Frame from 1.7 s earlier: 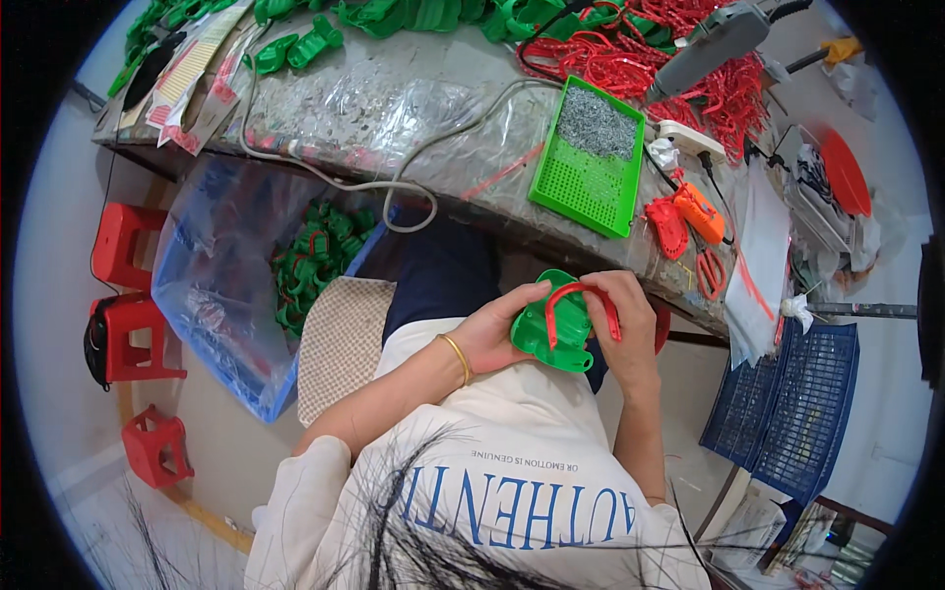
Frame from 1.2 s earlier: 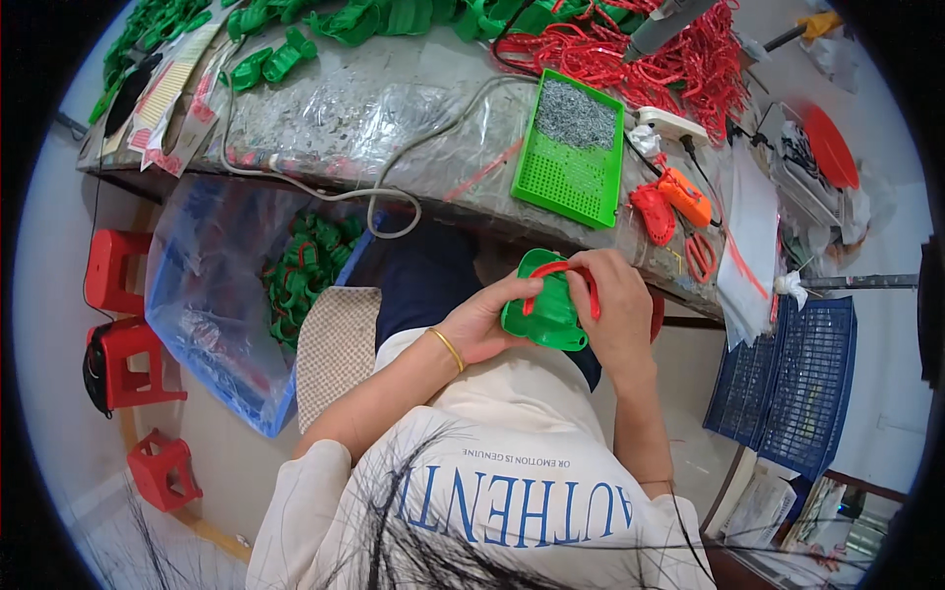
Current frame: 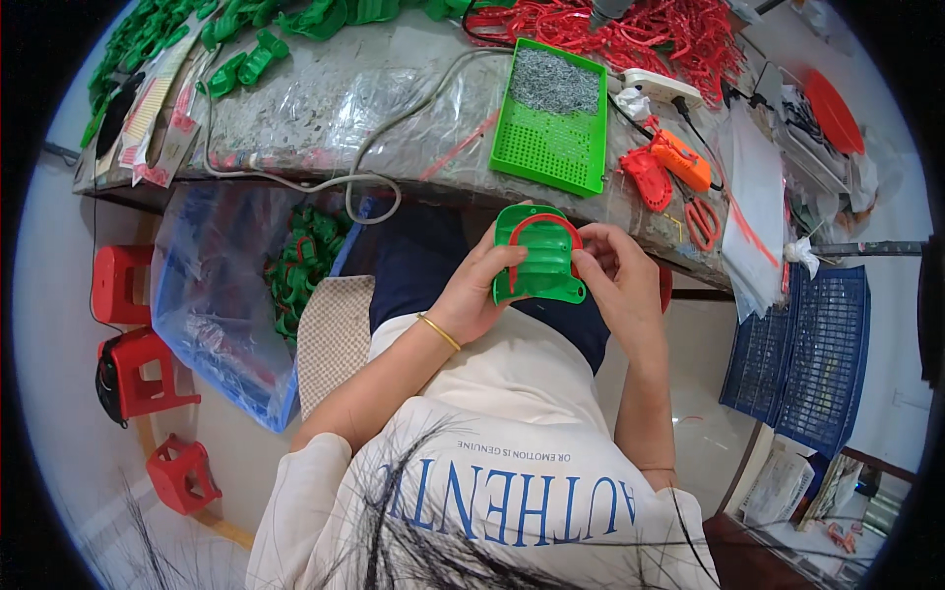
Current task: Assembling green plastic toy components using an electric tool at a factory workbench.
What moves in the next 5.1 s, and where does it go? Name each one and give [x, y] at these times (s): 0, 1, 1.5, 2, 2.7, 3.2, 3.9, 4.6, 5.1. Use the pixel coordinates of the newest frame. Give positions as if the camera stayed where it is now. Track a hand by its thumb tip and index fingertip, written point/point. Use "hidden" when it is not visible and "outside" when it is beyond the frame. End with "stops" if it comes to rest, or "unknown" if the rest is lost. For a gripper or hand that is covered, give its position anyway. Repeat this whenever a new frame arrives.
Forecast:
green plastic toy jaw: [537, 257] [601, 196] [612, 197] [596, 216] [559, 251] [542, 248] [525, 242] [513, 234] [527, 236]
red U-shaped toy teeth strip: [543, 226] [625, 194] [621, 195] [598, 197] [568, 214] [551, 210] [532, 208] [520, 199] [532, 202]
gray electric screwdriver: [608, 10] [608, 10] [608, 10] [608, 10] [608, 10] [608, 10] [608, 10] [608, 10] outside
left hand: [524, 245]/[535, 214] [581, 177]/[600, 171] [600, 188]/[598, 165] [594, 219]/[585, 173] [532, 220]/[585, 225] [502, 204]/[574, 219] [488, 211]/[550, 217] [483, 212]/[543, 213] [494, 210]/[554, 220]
right hand: [580, 254]/[582, 235] [642, 194]/[638, 190] [641, 199]/[638, 194] [618, 211]/[620, 208] [599, 247]/[598, 212] [583, 241]/[581, 207] [561, 235]/[556, 204] [600, 194]/[597, 169] outside

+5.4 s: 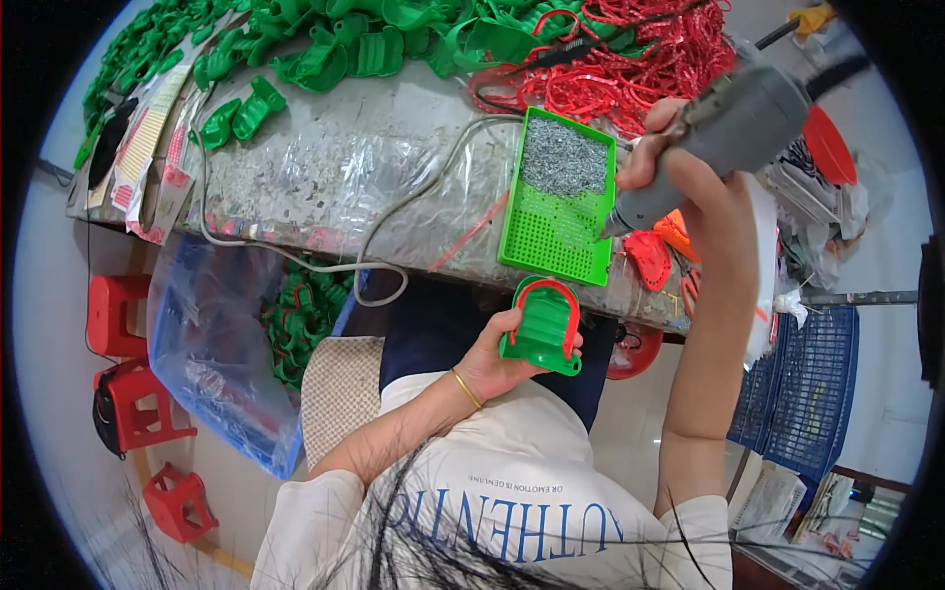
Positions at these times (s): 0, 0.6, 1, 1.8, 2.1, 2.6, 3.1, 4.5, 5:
green plastic toy jaw: [542, 326] [537, 321] [535, 318] [530, 315] [531, 319] [534, 322] [531, 323] [527, 314] [524, 318]
red U-shaped toy teeth strip: [548, 292] [542, 288] [538, 285] [533, 283] [535, 286] [539, 288] [535, 289] [528, 280] [527, 284]
gray electric screwdriver: [716, 136] [636, 162] [629, 164] [673, 193] [664, 216] [671, 230] [692, 204] [686, 235] [672, 276]
right hand: [667, 156]/[640, 123] [586, 156]/[592, 148] [578, 157]/[586, 152] [606, 178]/[613, 163] [591, 209]/[596, 193] [589, 218]/[594, 206] [619, 187]/[627, 173] [620, 224]/[623, 205] [597, 276]/[599, 256]

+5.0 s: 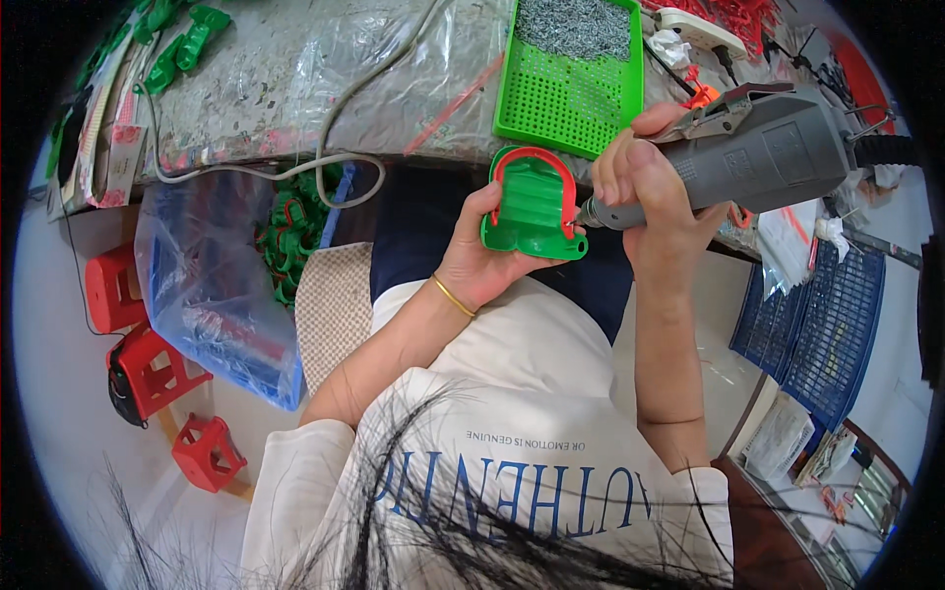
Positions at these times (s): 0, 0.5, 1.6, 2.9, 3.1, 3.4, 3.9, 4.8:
green plastic toy jaw: [532, 205] [531, 199] [525, 201] [535, 236] [534, 230] [537, 246] [286, 266] hidden
red U-shaped toy teeth strip: [534, 162] [532, 151] [526, 159] [510, 178] [510, 170] [577, 246] [284, 246] hidden
gray electric screwdriver: [734, 159] [740, 180] [667, 22] [672, 124] [681, 120] [688, 109] [821, 30] [836, 59]
green plastic toy jaw: [162, 65] [162, 65] [162, 65] [162, 65] [162, 65] [162, 65] [162, 65] [193, 36]
left hand: [489, 177]/[552, 177] [480, 167]/[544, 167] [480, 169]/[552, 176] [489, 175]/[553, 170] [491, 171]/[554, 168] [496, 178]/[547, 184] [272, 245]/[282, 242] [222, 47]/[211, 37]
right hand: [633, 142]/[634, 117] [628, 154]/[635, 130] [599, 10]/[606, 4] [534, 124]/[537, 93] [532, 128]/[536, 93] [534, 152]/[544, 99] outside [765, 14]/outside

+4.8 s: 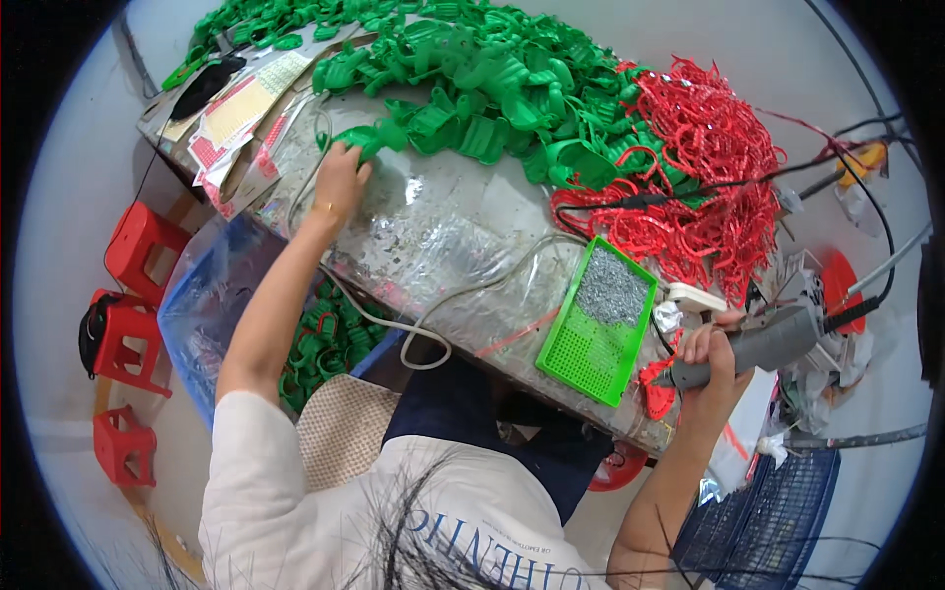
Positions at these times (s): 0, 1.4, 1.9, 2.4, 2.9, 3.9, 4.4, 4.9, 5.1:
gray electric screwdriver: [753, 345] [710, 303] stops
green plastic toy jaw: [354, 142] [552, 360] [551, 387] [536, 418] [535, 416] [555, 412] [573, 437] [571, 409] [576, 407]
red U-shaped toy teeth strip: hidden hidden hidden hidden hidden [565, 376] [573, 397] [592, 395] [585, 396]
left hand: [366, 169]/[362, 153] [495, 357]/[528, 353] [510, 359]/[543, 334] [498, 372]/[551, 384] [501, 379]/[545, 382] [524, 382]/[566, 384] [556, 418]/[581, 398] [546, 387]/[575, 374] [553, 396]/[567, 362]
right hand: [714, 329]/[718, 312] [624, 367]/[630, 335] [572, 410]/[576, 384] [650, 252]/[651, 240] [664, 258]/[664, 254] [577, 433]/[584, 425] [603, 407]/[609, 396] [617, 394]/[616, 388] [603, 398]/[601, 393]

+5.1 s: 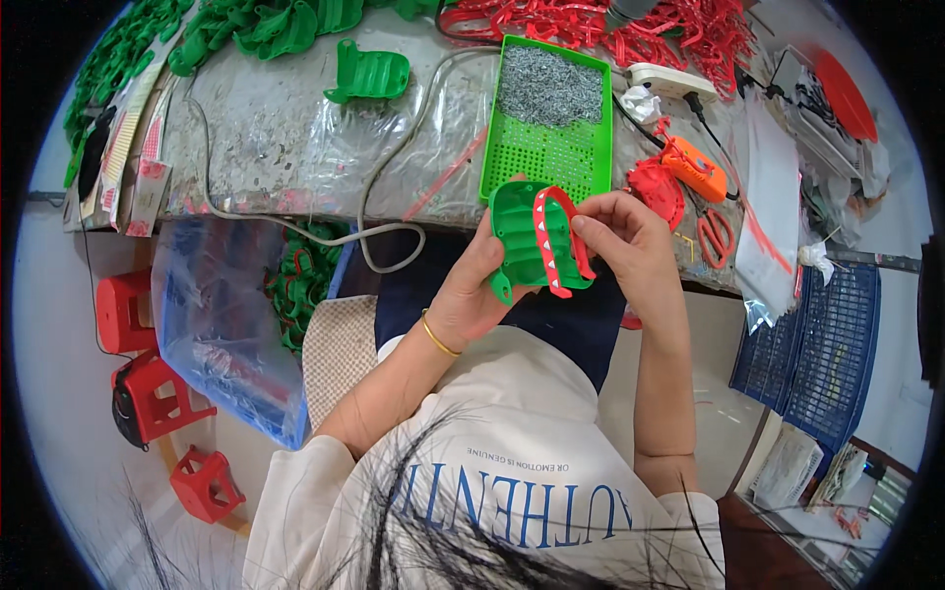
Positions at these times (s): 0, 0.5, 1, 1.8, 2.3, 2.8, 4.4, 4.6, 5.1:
gray electric screwdriver: [629, 9] [629, 9] [629, 9] [629, 9] [629, 9] [629, 9] [641, 112] [640, 111] [660, 111]
green plastic toy jaw: [532, 239] [543, 247] [544, 253] [538, 259] [526, 260] [557, 283] [537, 264] stops
red U-shaped toy teeth strip: [557, 223] [566, 229] [547, 224] [543, 228] [528, 218] [570, 241] [543, 223] stops
left hand: [497, 234]/[522, 188] [523, 255]/[529, 191] [543, 277]/[531, 195] [527, 274]/[531, 203] [498, 258]/[541, 215] [525, 255]/[587, 261] [497, 241]/[569, 247] stops
right hand: [580, 220]/[577, 214] [582, 224]/[580, 218] [575, 227]/[578, 223] [575, 236]/[579, 231] [567, 240]/[571, 222] [710, 0]/outside [562, 110]/[575, 97] [563, 109]/[577, 97] [578, 102]/[589, 89]

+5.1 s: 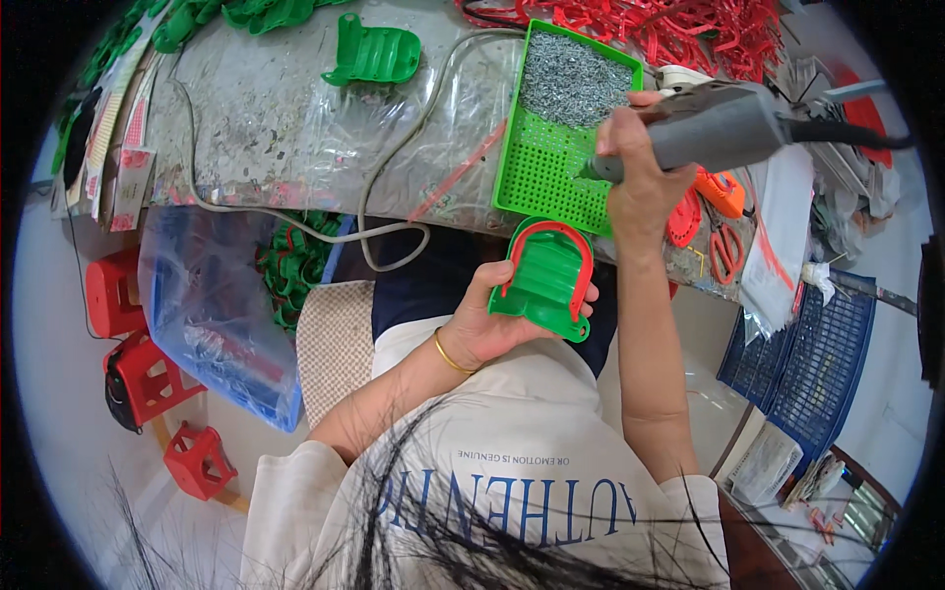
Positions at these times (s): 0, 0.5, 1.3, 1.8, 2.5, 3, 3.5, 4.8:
gray electric screwdriver: [697, 131] [733, 189] [752, 203] [679, 110] [708, 126] [749, 266] [744, 282] [674, 100]
red U-shaped toy teeth strip: [554, 236] [549, 236] [552, 241] [546, 236] [545, 234] [542, 236] [548, 239] [534, 233]
left hand: [504, 255]/[579, 261] [505, 254]/[575, 258] [509, 262]/[581, 269] [501, 251]/[571, 259] [499, 251]/[571, 257] [494, 256]/[563, 253] stops
right hand: [612, 113]/[626, 99] [629, 164]/[641, 138] [646, 174]/[659, 143] [600, 103]/[611, 90] [625, 106]/[634, 92] [637, 263]/[651, 220] [631, 272]/[646, 241] [596, 95]/[607, 87]

